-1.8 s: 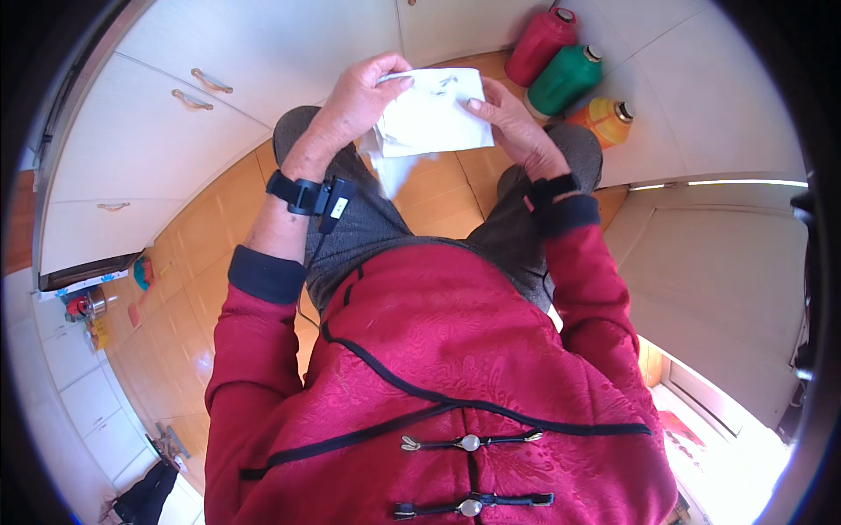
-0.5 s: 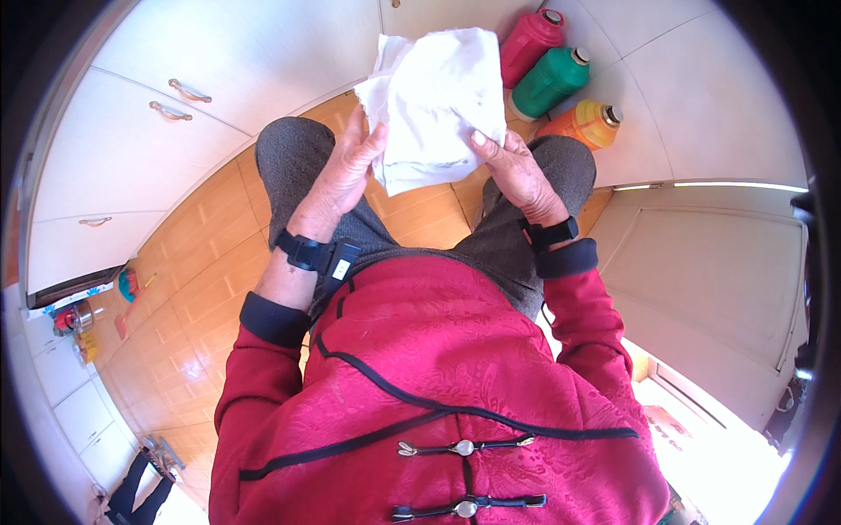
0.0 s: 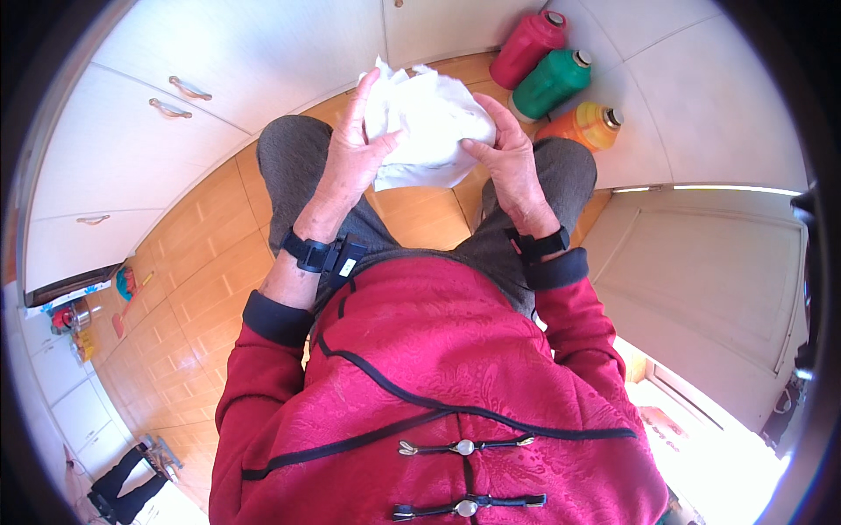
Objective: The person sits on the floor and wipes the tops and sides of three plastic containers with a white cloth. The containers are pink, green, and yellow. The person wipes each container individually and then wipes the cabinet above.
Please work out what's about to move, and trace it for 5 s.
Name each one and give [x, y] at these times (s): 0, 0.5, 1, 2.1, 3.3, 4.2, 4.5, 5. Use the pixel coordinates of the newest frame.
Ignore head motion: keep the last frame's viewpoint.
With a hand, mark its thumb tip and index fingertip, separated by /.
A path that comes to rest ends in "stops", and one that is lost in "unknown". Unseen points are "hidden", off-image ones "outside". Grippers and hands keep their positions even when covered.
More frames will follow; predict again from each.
white cloth: [424, 123] [434, 134] [449, 151] [476, 145] [438, 200] [441, 203] [440, 207] [445, 189]
left hand: [402, 133]/[374, 70] [400, 144]/[401, 132] [412, 124]/[408, 118] [359, 74]/[389, 59] [430, 143]/[429, 82] [435, 149]/[442, 78] [441, 146]/[434, 74] [445, 134]/[428, 81]
right hand: [463, 142]/[471, 101] [483, 135]/[488, 124] [493, 102]/[501, 96] [512, 105]/[496, 99] [443, 162]/[448, 143] [442, 165]/[451, 158] [446, 168]/[454, 158] [440, 152]/[457, 146]

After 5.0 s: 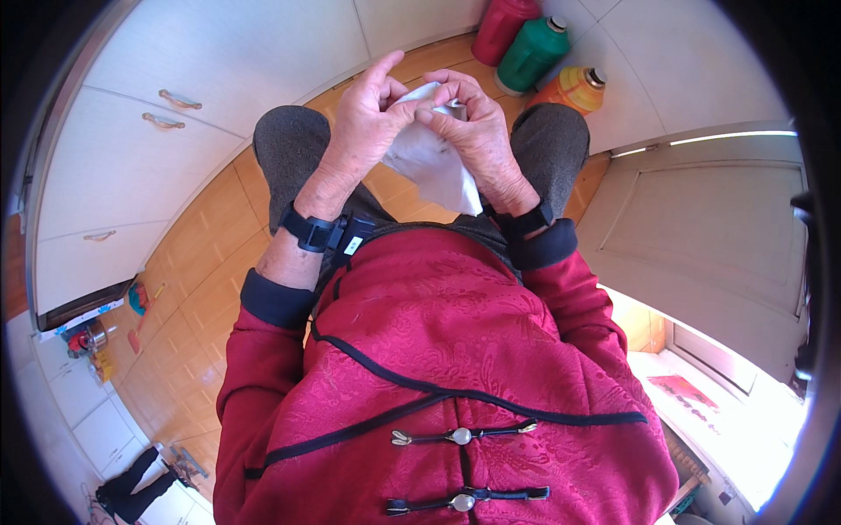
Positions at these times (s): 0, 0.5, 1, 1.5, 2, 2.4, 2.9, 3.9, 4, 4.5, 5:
white cloth: [428, 155] [435, 154] [443, 147] [433, 166] [439, 174] [439, 171] [449, 158] [478, 126] [476, 123] [490, 89] [407, 77]
left hand: [422, 103]/[400, 57] [431, 102]/[426, 72] [424, 89]/[439, 76] [416, 110]/[436, 90] [407, 109]/[427, 110] [401, 109]/[426, 110] [419, 110]/[426, 103] [369, 107]/[363, 100] [350, 98]/[341, 79] [397, 336]/[464, 239] [357, 295]/[403, 203]
right hand: [417, 118]/[434, 111] [426, 115]/[440, 111] [450, 96]/[447, 90] [442, 120]/[435, 110] [431, 126]/[431, 116] [431, 121]/[426, 106] [444, 93]/[445, 75] [489, 79]/[479, 78] [489, 79]/[480, 75] [505, 83]/[497, 73] [482, 55]/[454, 50]

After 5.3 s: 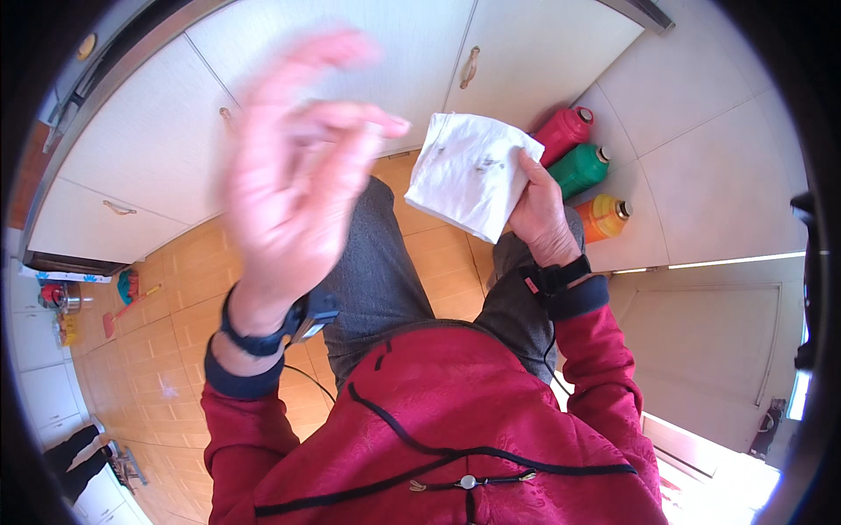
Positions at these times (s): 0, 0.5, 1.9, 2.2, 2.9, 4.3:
white cloth: [469, 173] [451, 122] outside [293, 64] [417, 35] [389, 55]
left hand: [397, 147]/[383, 51] [455, 160]/[455, 122] [425, 193]/[425, 182] [452, 183]/[453, 179] [440, 201]/[440, 198] [460, 169]/[464, 158]
right hand: [523, 151]/[500, 143] [473, 117]/[455, 113] outside [307, 83]/[285, 70] [403, 62]/[404, 29] [393, 34]/[399, 32]

